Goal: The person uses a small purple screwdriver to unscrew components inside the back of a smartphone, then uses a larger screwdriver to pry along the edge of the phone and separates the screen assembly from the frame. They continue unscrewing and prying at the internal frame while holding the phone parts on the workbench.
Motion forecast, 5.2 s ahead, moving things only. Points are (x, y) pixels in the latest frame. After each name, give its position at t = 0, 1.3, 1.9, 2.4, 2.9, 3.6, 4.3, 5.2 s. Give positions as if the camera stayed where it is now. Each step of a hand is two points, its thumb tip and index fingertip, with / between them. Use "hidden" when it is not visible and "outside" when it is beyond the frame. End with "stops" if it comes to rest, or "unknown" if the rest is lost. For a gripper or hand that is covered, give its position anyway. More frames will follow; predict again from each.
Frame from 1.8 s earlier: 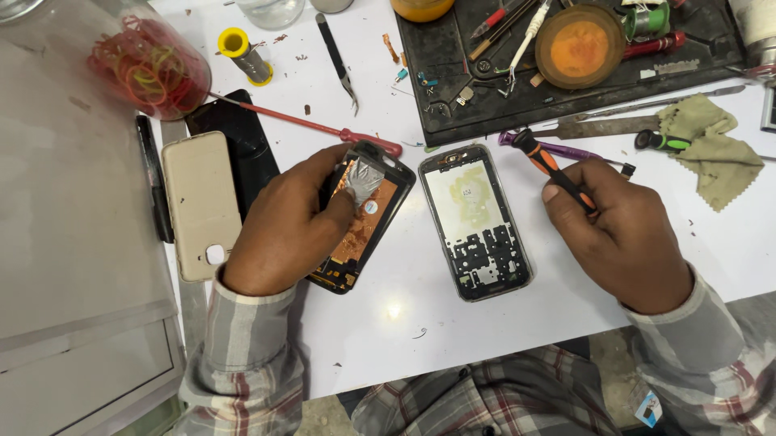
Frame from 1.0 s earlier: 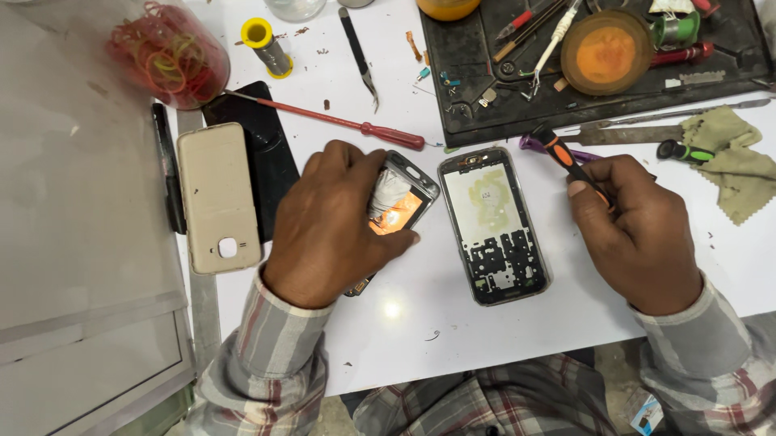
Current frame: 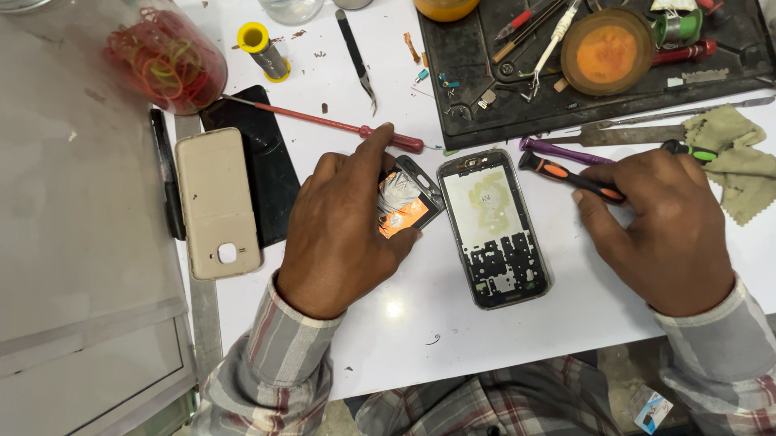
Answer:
opened smartphone body: (493, 229) (493, 229) (493, 229) (493, 229) (493, 229) (493, 229) (493, 229) (516, 236)
black and orange screwdriver: (587, 184) (678, 166) stops
small purple screwdriver: (582, 157) (582, 157) (582, 157) (582, 157) (582, 157) (540, 153) (728, 86) (714, 103)
left hand: (410, 234)/(384, 128) (334, 161)/(321, 134) (353, 161)/(341, 106) (363, 148)/(372, 125) (374, 162)/(383, 128) (415, 239)/(465, 165) (408, 214)/(434, 129) (471, 271)/(506, 181)
right hand: (584, 198)/(593, 177) (624, 163)/(632, 163) (630, 153)/(639, 164) (612, 118)/(618, 95) (553, 164)/(562, 134) (543, 160)/(544, 143) (763, 68)/(757, 62) (754, 73)/(750, 78)

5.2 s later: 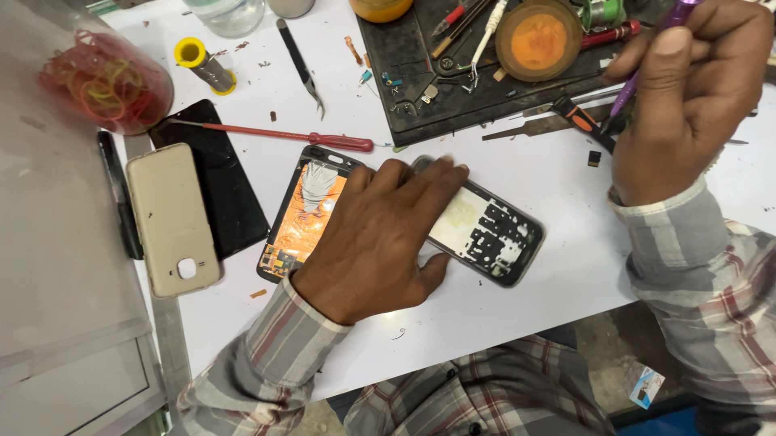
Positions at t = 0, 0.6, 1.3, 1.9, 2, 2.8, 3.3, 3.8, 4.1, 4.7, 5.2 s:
opened smartphone body: (470, 223) (457, 246) (468, 167) (485, 178) (485, 178) (470, 181) (468, 183) (464, 223) (441, 217) (473, 213) (472, 211)
small purple screwdriver: (638, 78) (634, 82) (559, 108) (563, 118) (565, 117) (534, 144) (513, 172) (547, 131) (551, 136) (584, 123) (588, 120)
left hand: (433, 262)/(454, 171) (455, 243)/(426, 223) (424, 198)/(433, 168) (424, 193)/(456, 178) (425, 193)/(457, 180) (433, 205)/(444, 189) (440, 205)/(443, 199) (427, 198)/(463, 195) (425, 208)/(458, 204) (433, 227)/(458, 198) (429, 225)/(455, 193)
right hand: (671, 46)/(669, 51) (668, 50)/(663, 55) (542, 124)/(527, 139) (538, 138)/(532, 161) (539, 136)/(534, 164) (511, 174)/(502, 160) (489, 199)/(480, 150) (517, 180)/(494, 116) (510, 163)/(497, 159) (542, 128)/(522, 151) (551, 122)/(507, 139)

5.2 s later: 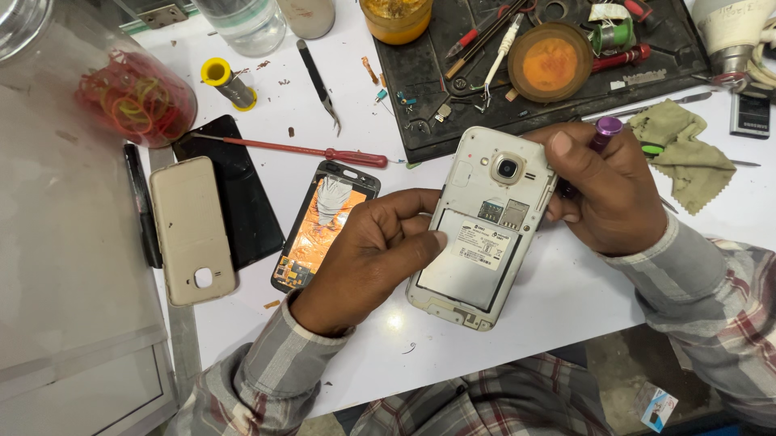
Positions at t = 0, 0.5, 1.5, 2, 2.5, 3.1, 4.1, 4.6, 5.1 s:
opened smartphone body: (483, 228) (483, 226) (487, 222) (462, 211) (461, 250) (449, 278) (481, 234) stops
black and orange screwdriver: (668, 206) (668, 206) hidden hidden hidden hidden (620, 150) (588, 173) (491, 232)
small purple screwdriver: (599, 142) (601, 141) (592, 146) (577, 159) (604, 146) (492, 165) (468, 169) stops
left hand: (441, 240)/(466, 210) (443, 245)/(466, 212) (446, 241)/(468, 213) (437, 227)/(447, 186) (449, 252)/(448, 230) (444, 268)/(441, 188) (435, 278)/(429, 182) (434, 274)/(423, 189) (434, 268)/(425, 191)
right hand: (562, 142)/(519, 157) (560, 142)/(520, 161) (561, 142)/(521, 153) (585, 112)/(522, 138) (656, 73)/(591, 125) (505, 179)/(505, 163) (592, 151)/(604, 137) (619, 166)/(640, 120) (512, 236)/(520, 199)

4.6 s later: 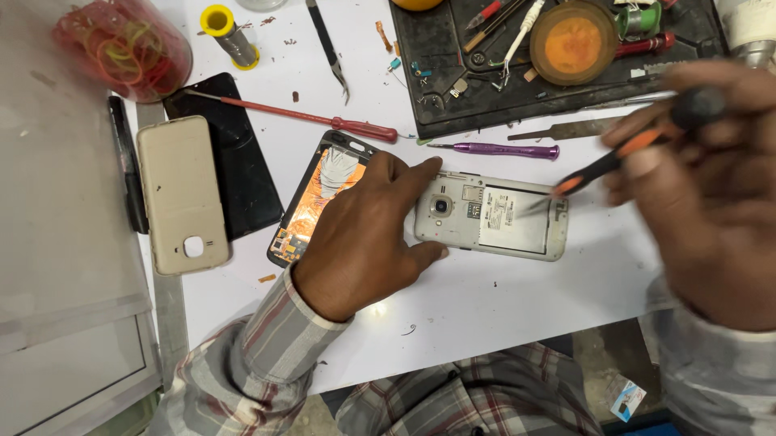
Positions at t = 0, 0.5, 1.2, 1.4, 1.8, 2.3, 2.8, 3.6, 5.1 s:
opened smartphone body: (491, 216) (490, 213) (480, 216) (484, 216) (465, 212) (463, 213) (465, 215) (462, 214) (488, 215)
black and orange screwdriver: (612, 159) (506, 214) (498, 173) (492, 156) (512, 174) (504, 161) (509, 162) (501, 160) (570, 136)
left hand: (437, 256)/(431, 167) (438, 251)/(434, 170) (439, 249)/(432, 167) (438, 249)/(433, 170) (438, 251)/(436, 169) (441, 252)/(441, 168) (452, 256)/(453, 170) (458, 259)/(452, 171) (446, 202)/(440, 199)
right hand: (643, 153)/(670, 107) (525, 220)/(539, 181) (499, 181)/(498, 171) (491, 157)/(486, 152) (487, 207)/(478, 201) (483, 194)/(474, 201) (488, 195)/(477, 204) (478, 194)/(472, 203) (548, 159)/(528, 161)

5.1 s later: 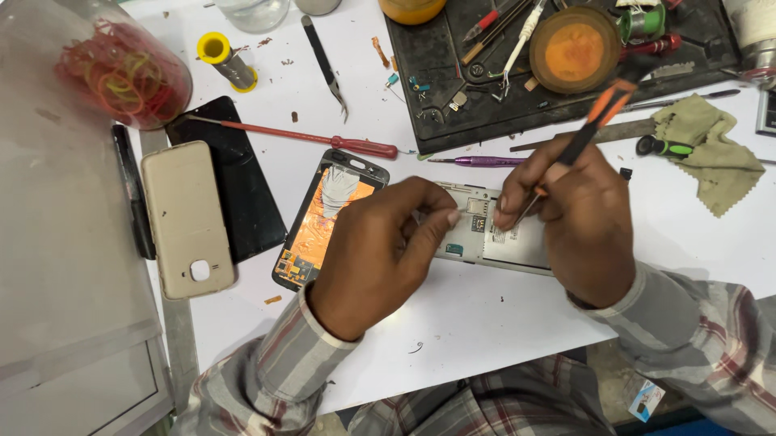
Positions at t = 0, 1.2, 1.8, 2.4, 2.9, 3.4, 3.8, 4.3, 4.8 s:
opened smartphone body: (489, 230) (489, 230) (489, 230) (494, 237) (507, 229) (495, 220) (486, 211) (490, 201) (468, 192)
black and orange screwdriver: (575, 147) (511, 95) (556, 162) (561, 184) (650, 173) (622, 183) (583, 176) (622, 311) (503, 324)
small white connector cover: (460, 214) (466, 118) stops
left hand: (449, 218)/(443, 215) (304, 127)/(298, 116) (341, 144)/(337, 130) (431, 223)/(413, 168) (435, 239)/(428, 197) (441, 221)/(434, 187) (437, 214)/(415, 197) (432, 186)/(417, 168) (412, 179)/(421, 160)
right hand: (552, 170)/(532, 172) (484, 119)/(489, 118) (537, 211)/(565, 186) (552, 217)/(568, 203) (569, 200)/(597, 201) (530, 229)/(590, 214) (508, 217)/(563, 195) (533, 227)/(580, 270) (463, 283)/(498, 288)

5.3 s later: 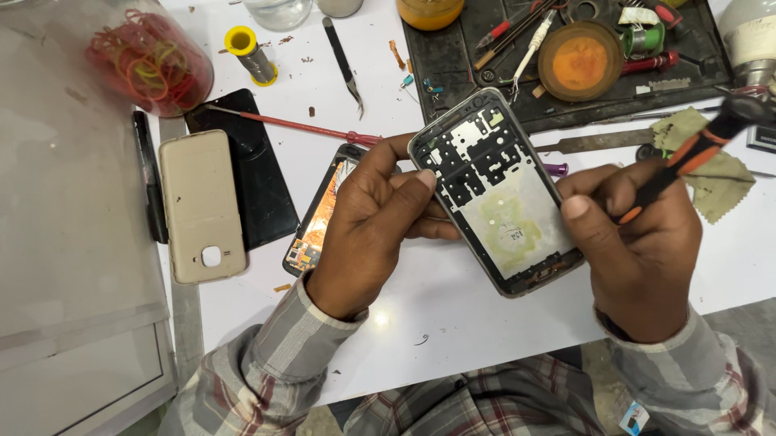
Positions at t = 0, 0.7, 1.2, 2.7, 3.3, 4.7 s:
opened smartphone body: (497, 193) (472, 208) (437, 192) (450, 220) (445, 237) (443, 239)
black and orange screwdriver: (658, 184) (607, 184) (688, 197) (628, 230) (630, 233) (603, 255)
left hand: (423, 177)/(439, 149) (466, 215)/(478, 207) (430, 192)/(443, 164) (452, 230)/(470, 208) (450, 256)/(484, 175) (461, 265)/(477, 198)
right hand: (571, 202)/(613, 215) (567, 199)/(569, 227) (695, 194)/(635, 201) (535, 207)/(567, 176) (543, 207)/(590, 174) (514, 230)/(556, 204)

